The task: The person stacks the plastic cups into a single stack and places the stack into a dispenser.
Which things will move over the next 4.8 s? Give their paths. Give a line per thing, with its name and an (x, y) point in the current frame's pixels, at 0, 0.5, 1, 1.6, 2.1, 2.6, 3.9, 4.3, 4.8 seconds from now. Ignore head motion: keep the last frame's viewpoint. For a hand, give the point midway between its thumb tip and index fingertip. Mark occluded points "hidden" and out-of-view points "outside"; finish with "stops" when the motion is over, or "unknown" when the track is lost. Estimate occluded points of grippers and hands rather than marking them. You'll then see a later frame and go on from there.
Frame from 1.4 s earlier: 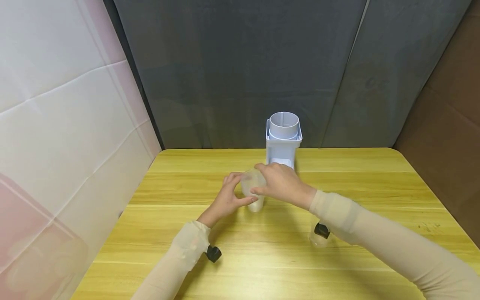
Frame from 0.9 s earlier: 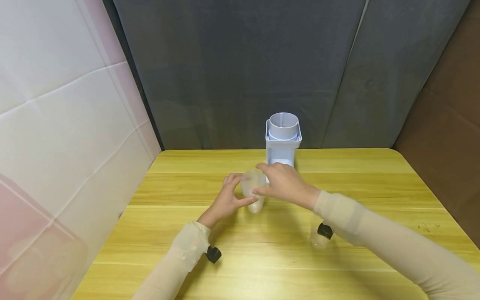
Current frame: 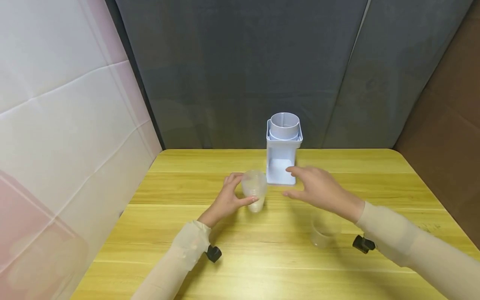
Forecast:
single clear plastic cup: (325, 229) (325, 229) (325, 229) (325, 229) (324, 229) (323, 228) (286, 196) (286, 187) (287, 163)
right hand: (275, 182) (295, 194) (308, 208) (315, 224) (316, 225) (315, 223) (277, 190) (278, 183) (280, 160)

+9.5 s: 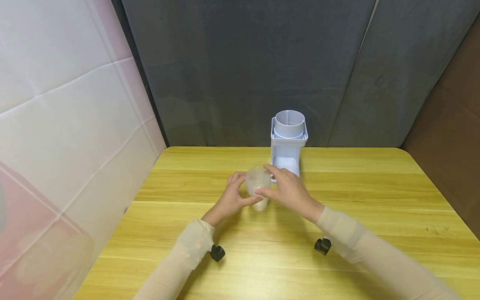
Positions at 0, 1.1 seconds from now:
stack of translucent plastic cups: (259, 187) (287, 177)
left hand: (248, 187) (275, 175)
right hand: (250, 177) (282, 166)

